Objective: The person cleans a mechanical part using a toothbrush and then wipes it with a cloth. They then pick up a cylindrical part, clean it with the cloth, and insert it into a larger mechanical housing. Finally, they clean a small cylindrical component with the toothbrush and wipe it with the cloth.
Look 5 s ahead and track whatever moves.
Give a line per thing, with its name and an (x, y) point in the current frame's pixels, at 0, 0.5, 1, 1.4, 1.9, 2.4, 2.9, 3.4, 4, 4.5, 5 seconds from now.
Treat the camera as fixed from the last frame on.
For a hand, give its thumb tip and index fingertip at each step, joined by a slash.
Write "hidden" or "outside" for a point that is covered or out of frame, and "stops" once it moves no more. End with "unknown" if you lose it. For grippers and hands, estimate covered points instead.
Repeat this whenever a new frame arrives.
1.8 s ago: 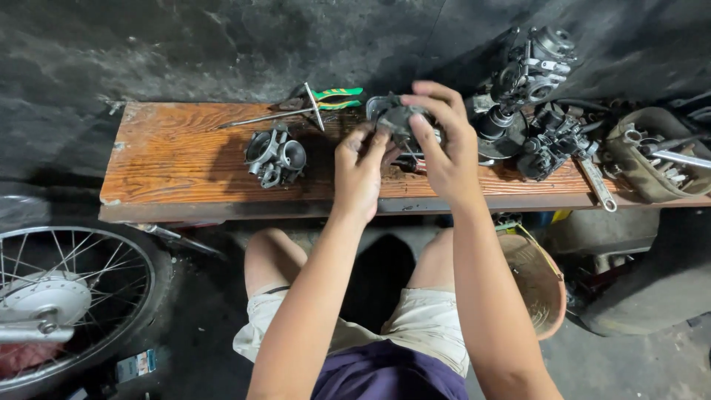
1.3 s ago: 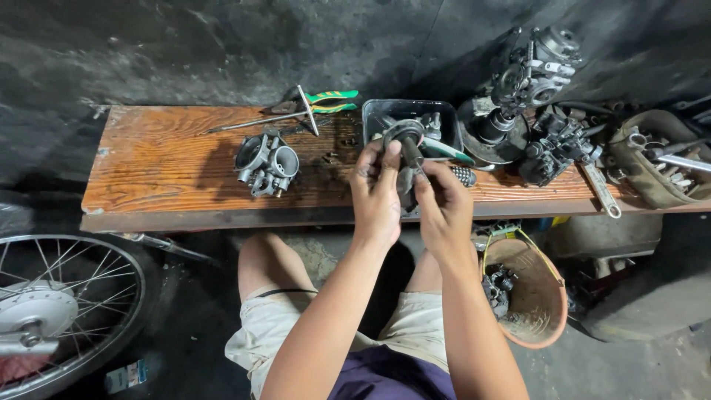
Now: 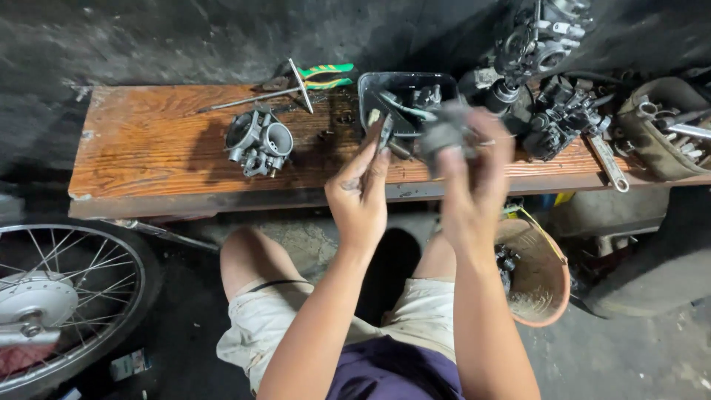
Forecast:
carburetor slide with black diaphragm and needle: (389, 138) (416, 154) (414, 193) (367, 190) (361, 197) (352, 199) (374, 208) (363, 225) (351, 225) (345, 234) (348, 225)
gray cloth: (447, 136) (429, 177) (421, 227) (400, 208) (395, 218) (378, 214) (394, 232) (423, 205) (361, 199) (350, 232) (351, 218)
left hand: (388, 150)/(384, 132) (396, 179)/(378, 139) (414, 221)/(400, 178) (375, 202)/(387, 205) (358, 199)/(355, 202) (358, 219)/(351, 197) (375, 244)/(363, 205) (359, 239)/(352, 218) (355, 243)/(354, 224) (357, 246)/(354, 236) (352, 241)/(352, 235)
right hand: (442, 138)/(466, 106) (447, 158)/(436, 145) (441, 175)/(420, 176) (412, 198)/(405, 195) (419, 205)/(411, 203) (361, 229)/(374, 225) (382, 220)/(403, 229) (447, 206)/(450, 175) (354, 248)/(350, 245) (351, 249)/(328, 228) (353, 200)/(335, 188)

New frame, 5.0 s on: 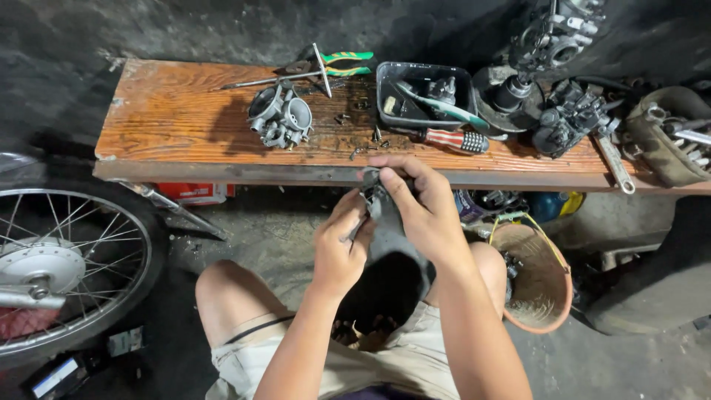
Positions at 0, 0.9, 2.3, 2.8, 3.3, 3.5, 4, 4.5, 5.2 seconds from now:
carburetor slide with black diaphragm and needle: (369, 200) (367, 187) (384, 207) (364, 203) (371, 194) (371, 192) (389, 205) (386, 197) (382, 208)
gray cloth: (375, 187) (385, 200) (396, 202) (380, 198) (391, 203) (409, 187) (407, 198) (407, 176) (355, 229)
left hand: (372, 215)/(372, 210) (372, 203)/(363, 193) (388, 219)/(383, 214) (370, 204)/(370, 202) (381, 211)/(377, 205) (378, 201)/(372, 193) (393, 217)/(387, 203) (396, 208)/(387, 187) (389, 224)/(379, 198)
right hand: (379, 169)/(362, 159) (388, 207)/(386, 187) (394, 173)/(386, 190) (359, 209)/(369, 171) (370, 221)/(367, 199) (424, 195)/(409, 171) (423, 169)/(401, 202) (413, 186)/(411, 178) (391, 210)/(384, 191)

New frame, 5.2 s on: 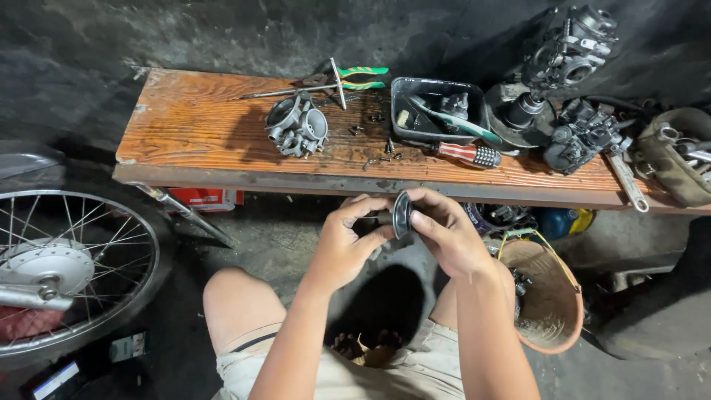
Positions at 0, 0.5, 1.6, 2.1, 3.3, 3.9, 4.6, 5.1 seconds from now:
carburetor slide with black diaphragm and needle: (399, 216) (404, 207) (418, 144) (425, 138) (441, 134) (443, 140) (442, 161) (443, 169)
gray cloth: (371, 236) (354, 237) (381, 172) (388, 172) (395, 160) (411, 168) (428, 176) (412, 204)
left hand: (405, 232)/(397, 206) (388, 224)/(371, 199) (408, 154)/(419, 155) (353, 135)/(356, 132) (401, 153)/(393, 146) (424, 141)/(423, 133) (466, 195)/(441, 196) (464, 192)/(424, 218)
right hand: (408, 219)/(402, 199) (400, 213)/(419, 201) (441, 153)/(419, 135) (439, 139)/(429, 125) (455, 145)/(434, 150) (445, 149)/(430, 140) (451, 173)/(437, 168) (456, 174)/(439, 174)

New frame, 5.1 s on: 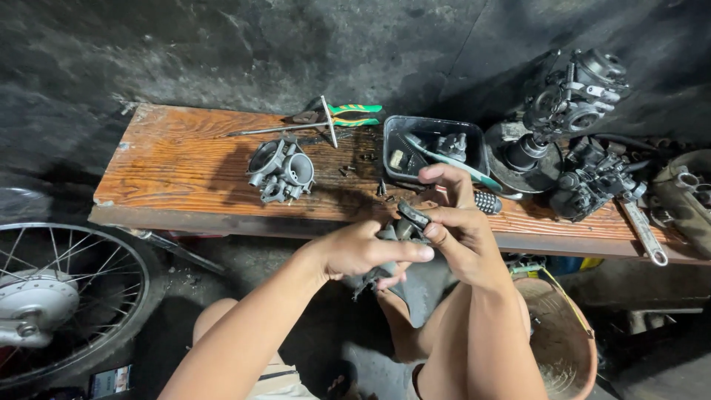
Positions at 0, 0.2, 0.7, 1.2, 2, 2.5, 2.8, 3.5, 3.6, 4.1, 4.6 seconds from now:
carburetor slide with black diaphragm and needle: (411, 220) (409, 211) (454, 179) (429, 179) (418, 181) (425, 183) (420, 189) (428, 181) (427, 181) (410, 197) (412, 220)
gray cloth: (374, 263) (393, 235) (392, 237) (412, 208) (361, 183) (402, 175) (408, 187) (418, 186) (418, 182) (397, 204) (397, 231)
left hand: (430, 251)/(388, 278) (415, 247)/(376, 252) (423, 239)/(384, 255) (423, 220)/(409, 184) (368, 190)/(364, 157) (402, 191)/(420, 166) (412, 188)/(415, 172) (418, 209)/(416, 167) (409, 211)/(412, 163) (403, 221)/(390, 209) (441, 257)/(413, 264)
right hand: (423, 227)/(408, 225) (422, 217)/(412, 215) (476, 184)/(452, 190) (438, 185)/(430, 197) (432, 185)/(417, 193) (419, 199)/(414, 186) (409, 205)/(409, 197) (422, 193)/(414, 195) (420, 193)/(413, 193) (409, 208)/(402, 195) (424, 230)/(412, 222)

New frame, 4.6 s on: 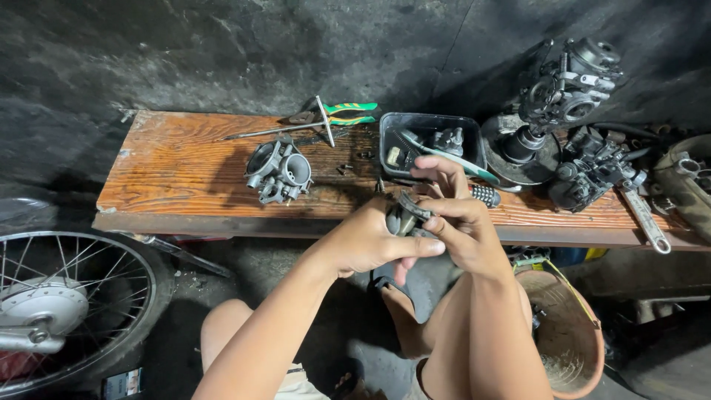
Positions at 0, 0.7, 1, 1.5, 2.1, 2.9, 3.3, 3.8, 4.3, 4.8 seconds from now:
carburetor slide with black diaphragm and needle: (409, 212) (410, 204) (410, 195) (411, 189) (405, 183) (383, 193) (384, 187) (347, 214) (324, 188) (326, 184)
gray cloth: (393, 223) (396, 215) (397, 209) (398, 202) (395, 206) (373, 247) (346, 291) (316, 252) (316, 237) (325, 241)
left hand: (437, 249)/(410, 257) (420, 223)/(396, 228) (396, 217)/(382, 188) (397, 217)/(384, 181) (394, 218)/(378, 187) (399, 211)/(381, 249) (363, 262)/(378, 295) (353, 234)/(347, 242) (327, 203)/(335, 210) (332, 196)/(339, 212)
right hand: (421, 223)/(409, 215) (419, 214)/(411, 202) (411, 209)/(406, 194) (414, 199)/(413, 193) (406, 186)/(414, 200) (396, 191)/(389, 195) (398, 173)/(376, 188) (358, 208)/(354, 205) (351, 213)/(353, 198) (337, 207)/(347, 187)

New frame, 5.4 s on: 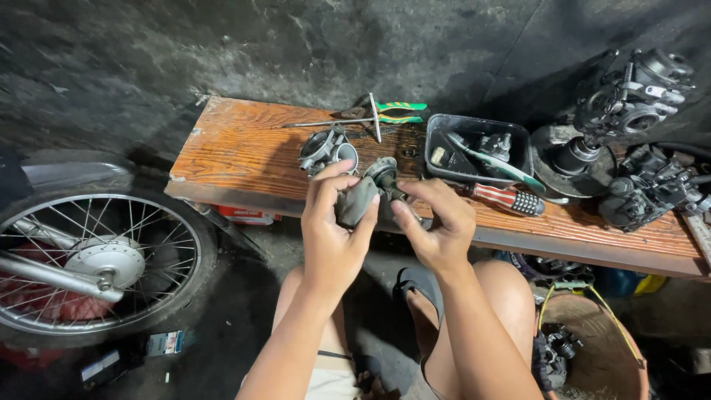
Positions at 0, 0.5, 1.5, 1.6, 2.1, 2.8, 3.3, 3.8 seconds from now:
carburetor slide with black diaphragm and needle: (384, 178) (389, 184) (369, 197) (363, 207) (412, 157) (392, 162) (389, 154) (406, 141)
gray cloth: (358, 200) (362, 202) (342, 192) (324, 186) (259, 141) (267, 127) (261, 130) (261, 130)
left hand: (375, 194)/(359, 182) (383, 204)/(372, 188) (357, 189)/(349, 178) (339, 182)/(328, 171) (263, 146)/(251, 116) (283, 127)/(272, 114) (316, 135)/(297, 117) (352, 170)/(300, 126)
right hand: (393, 201)/(398, 186) (392, 199)/(394, 180) (367, 206)/(368, 188) (368, 213)/(370, 199) (397, 175)/(415, 174) (383, 182)/(395, 169) (375, 172)/(389, 155) (381, 159)/(396, 149)

